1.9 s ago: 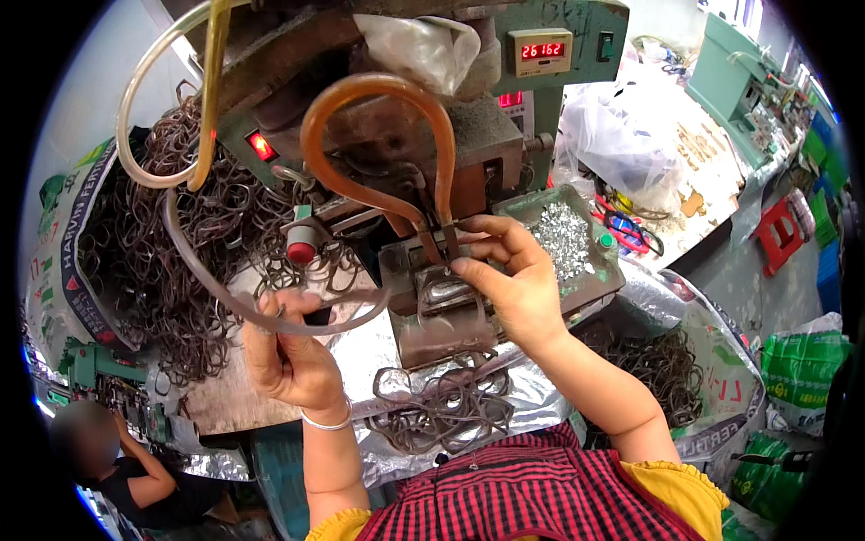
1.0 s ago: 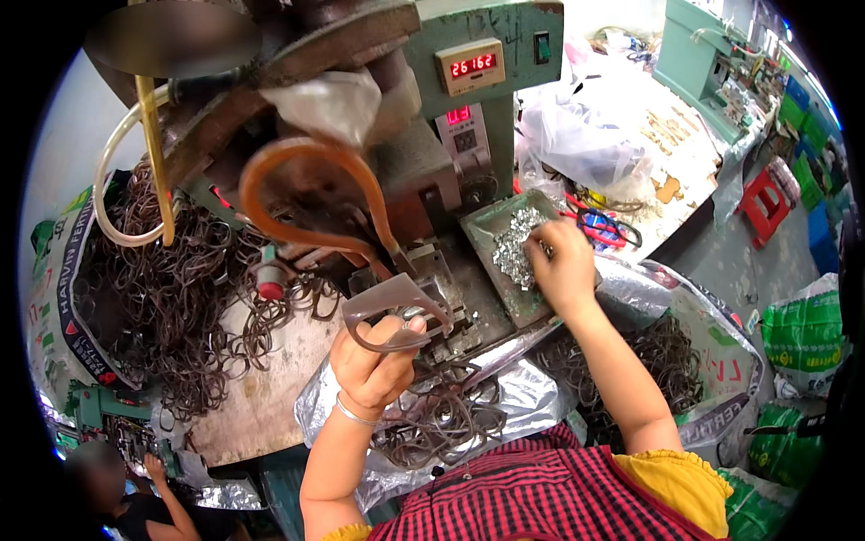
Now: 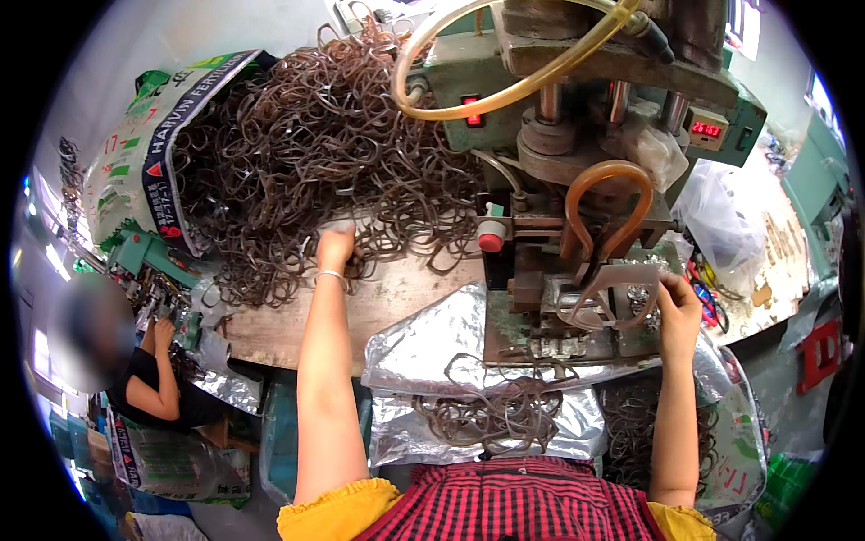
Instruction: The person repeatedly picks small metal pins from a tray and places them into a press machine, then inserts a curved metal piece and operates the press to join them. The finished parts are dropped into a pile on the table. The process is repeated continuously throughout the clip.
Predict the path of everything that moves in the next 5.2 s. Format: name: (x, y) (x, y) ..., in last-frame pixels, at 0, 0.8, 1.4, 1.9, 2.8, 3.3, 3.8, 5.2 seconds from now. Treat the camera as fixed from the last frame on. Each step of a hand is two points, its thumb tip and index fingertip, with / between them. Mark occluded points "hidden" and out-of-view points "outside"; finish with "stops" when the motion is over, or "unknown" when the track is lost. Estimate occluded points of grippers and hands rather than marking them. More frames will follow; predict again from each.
brown plastic eyeglass frame: (614, 296) (571, 312) hidden hidden hidden hidden hidden hidden
brown plastic eyeglass frame: hidden (365, 252) (527, 287) (532, 296) (542, 308) (537, 303) (538, 435) hidden
brown plastic eyeglass frame: hidden hidden hidden hidden hidden (412, 272) (377, 237) (604, 303)
left hand: (352, 222)/(351, 233) (416, 271)/(400, 227) (542, 317)/(569, 314) (545, 319)/(562, 324) (365, 266)/(352, 266) (412, 281)/(409, 268) (449, 279)/(452, 257) (339, 258)/(345, 249)
right hand: (660, 285)/(658, 282) (592, 283)/(605, 252) (642, 300)/(652, 288) (641, 296)/(647, 289) (680, 321)/(682, 313) (595, 284)/(602, 261) (583, 307)/(598, 255) (665, 303)/(667, 295)

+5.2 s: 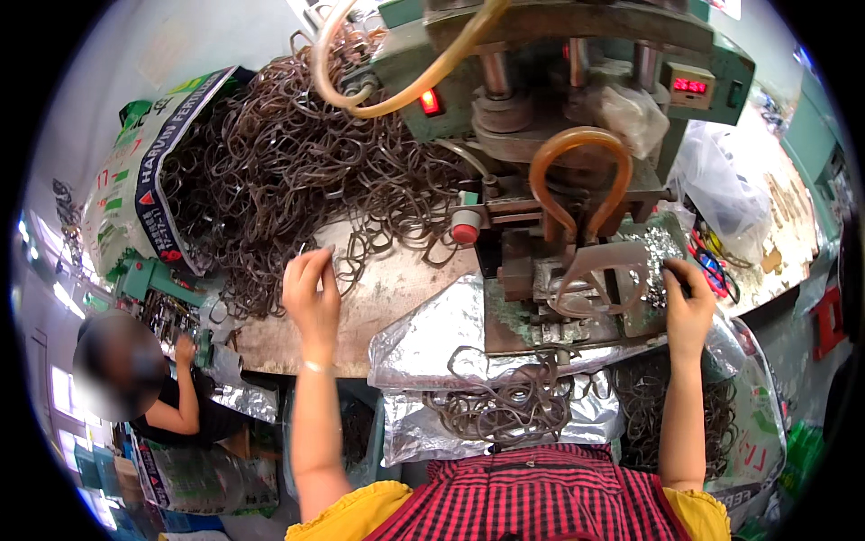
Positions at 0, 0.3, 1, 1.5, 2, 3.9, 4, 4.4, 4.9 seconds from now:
brown plastic eyeglass frame: (604, 280) (604, 280) (547, 287) hidden hidden hidden hidden hidden hidden
brown plastic eyeglass frame: hidden hidden (403, 262) (394, 237) (538, 280) (557, 278) (554, 289) hidden hidden
brown plastic eyeglass frame: hidden hidden hidden hidden hidden (360, 249) (359, 249) (490, 263) (515, 278)
left hand: (328, 265)/(332, 255) (346, 270)/(349, 263) (405, 272)/(407, 260) (431, 266)/(433, 241) (532, 300)/(561, 296) (401, 264)/(393, 240) (403, 257)/(392, 232) (512, 300)/(530, 294) (536, 307)/(565, 299)
right hand: (668, 274)/(668, 265) (671, 285)/(673, 277) (588, 264)/(596, 236) (576, 291)/(588, 231) (653, 265)/(661, 259) (586, 264)/(597, 228) (583, 264)/(593, 227) (615, 284)/(620, 249) (654, 258)/(660, 255)

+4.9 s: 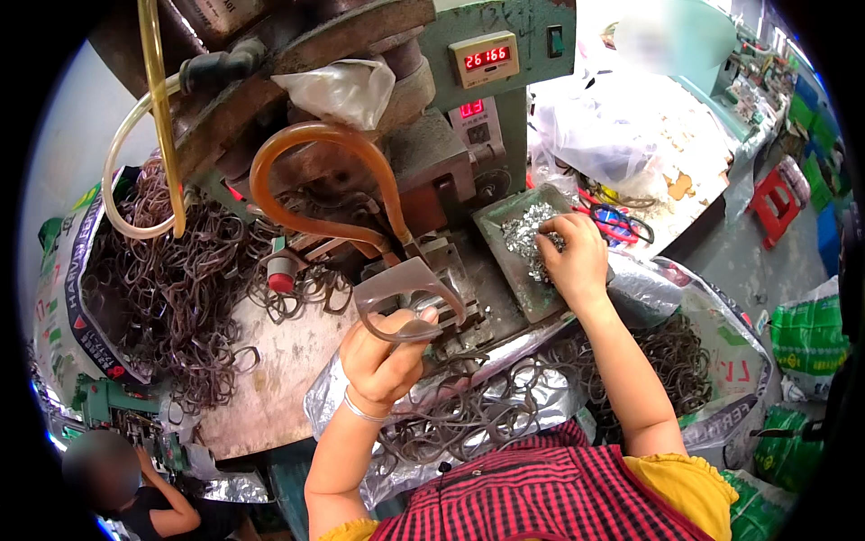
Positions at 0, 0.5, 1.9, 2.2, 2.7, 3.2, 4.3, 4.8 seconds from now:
brown plastic eyeglass frame: (408, 303) (505, 274) (444, 342) hidden hidden hidden hidden hidden
brown plastic eyeglass frame: hidden hidden (251, 311) (375, 287) (400, 305) (473, 291) (419, 306) hidden
brown plastic eyeglass frame: hidden hidden hidden hidden hidden hidden (307, 311) (269, 324)
left hand: (416, 332)/(433, 319) (377, 377)/(373, 369) (266, 334)/(258, 313) (378, 339)/(387, 318) (407, 323)/(432, 316) (258, 397)/(249, 382) (314, 327)/(310, 316) (310, 341)/(293, 324)
right hand: (542, 236)/(548, 232) (567, 249)/(571, 246) (435, 282)/(442, 228) (505, 267)/(503, 236) (548, 231)/(555, 227) (551, 247)/(553, 236) (450, 273)/(454, 239) (459, 303)/(452, 249)

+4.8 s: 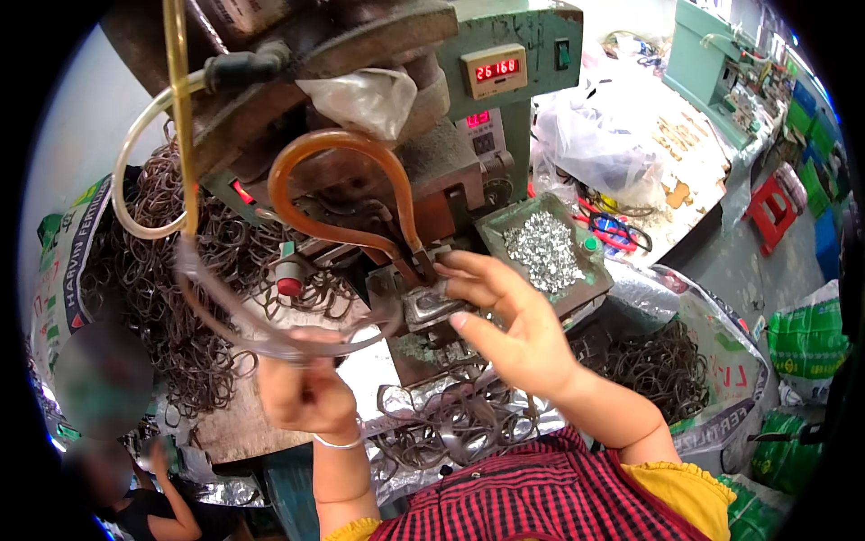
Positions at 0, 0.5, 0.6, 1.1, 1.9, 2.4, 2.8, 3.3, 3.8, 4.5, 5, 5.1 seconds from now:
brown plastic eyeglass frame: (277, 327) (413, 313) (417, 313) (459, 307) (459, 307) (444, 331) hidden hidden hidden hidden hidden hidden
brown plastic eyeglass frame: hidden hidden hidden hidden hidden hidden (311, 342) (311, 342) (323, 338) (416, 285) (416, 322) (412, 313)
left hand: (317, 345)/(301, 327) (421, 334)/(433, 331) (422, 333)/(436, 331) (281, 390)/(276, 377) (272, 292)/(271, 278) (292, 333)/(292, 326) (282, 309)/(281, 305) (248, 331)/(249, 325) (295, 331)/(288, 322) (418, 341)/(435, 316) (417, 337)/(437, 328) (419, 335)/(437, 323)
right hand: (466, 309)/(460, 256) (546, 250)/(555, 243) (550, 250)/(558, 245) (590, 244)/(584, 236) (567, 279)/(564, 270) (445, 281)/(450, 242) (469, 332)/(460, 268) (598, 298)/(604, 272) (545, 265)/(550, 259) (543, 248)/(546, 245) (553, 244)/(556, 237) (535, 238)/(536, 233)

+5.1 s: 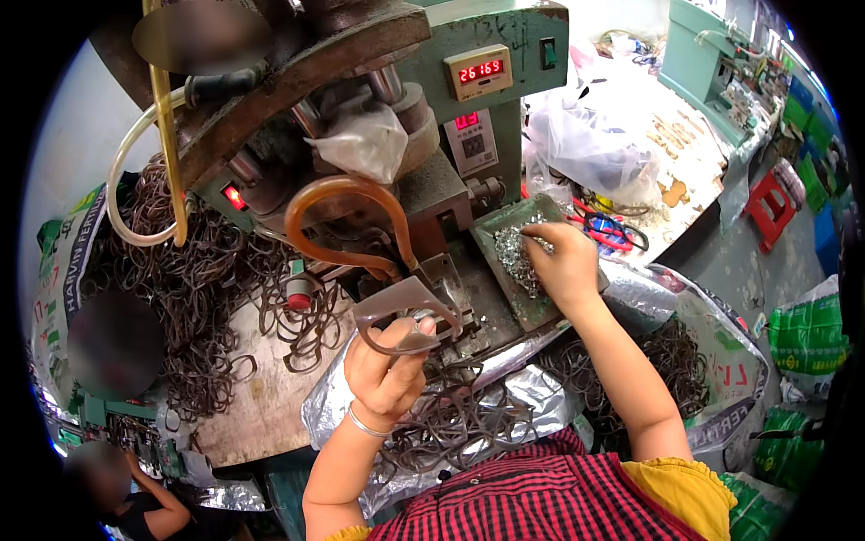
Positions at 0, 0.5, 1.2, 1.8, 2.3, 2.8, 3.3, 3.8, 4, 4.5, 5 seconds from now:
brown plastic eyeglass frame: (406, 316) (488, 299) (488, 299) (442, 343) hidden hidden hidden hidden hidden hidden hidden
brown plastic eyeglass frame: hidden hidden (294, 328) (228, 285) (409, 302) (411, 316) (425, 319) (425, 319) (425, 319) (425, 312) hidden
brown plastic eyeglass frame: hidden hidden hidden hidden hidden hidden hidden (267, 355) (302, 334) (279, 320) (393, 292)
left hand: (410, 338)/(427, 326) (244, 401)/(235, 389) (303, 348)/(301, 338) (268, 328)/(244, 304) (415, 340)/(429, 322) (411, 341)/(421, 333) (287, 347)/(282, 346) (289, 356)/(291, 350) (293, 340)/(293, 328) (291, 342)/(275, 324) (394, 341)/(404, 327)
right hand: (527, 240)/(528, 235) (571, 243)/(568, 236) (566, 289)/(562, 279) (432, 290)/(435, 248) (533, 260)/(540, 251) (509, 264)/(507, 249) (533, 233)/(532, 225) (620, 292)/(620, 285) (557, 297)/(552, 285) (448, 283)/(452, 245) (490, 276)/(486, 246)

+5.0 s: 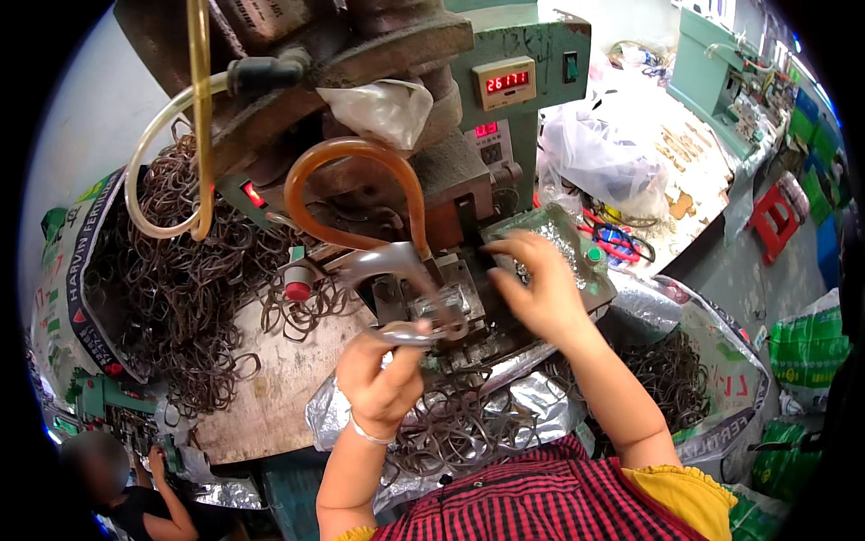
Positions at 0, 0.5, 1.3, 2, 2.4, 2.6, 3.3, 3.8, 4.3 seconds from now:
brown plastic eyeglass frame: (403, 295) (416, 316) (449, 309) (428, 318) (499, 447) hidden hidden hidden hidden
brown plastic eyeglass frame: hidden hidden hidden (304, 313) (362, 306) (418, 300) (440, 319) stops
left hand: (406, 344)/(417, 330) (425, 344)/(439, 333) (275, 294)/(288, 284) (290, 331)/(285, 315) (379, 353)/(384, 340) (422, 344)/(438, 325) (344, 403)/(347, 399) (328, 337)/(324, 333) (315, 325)/(308, 308)
right hand: (501, 282)/(498, 253) (518, 252)/(522, 241) (540, 251)/(537, 240) (457, 288)/(461, 251) (471, 305)/(465, 262) (527, 272)/(534, 252) (546, 252)/(551, 247) (575, 278)/(577, 270) (503, 289)/(497, 274)

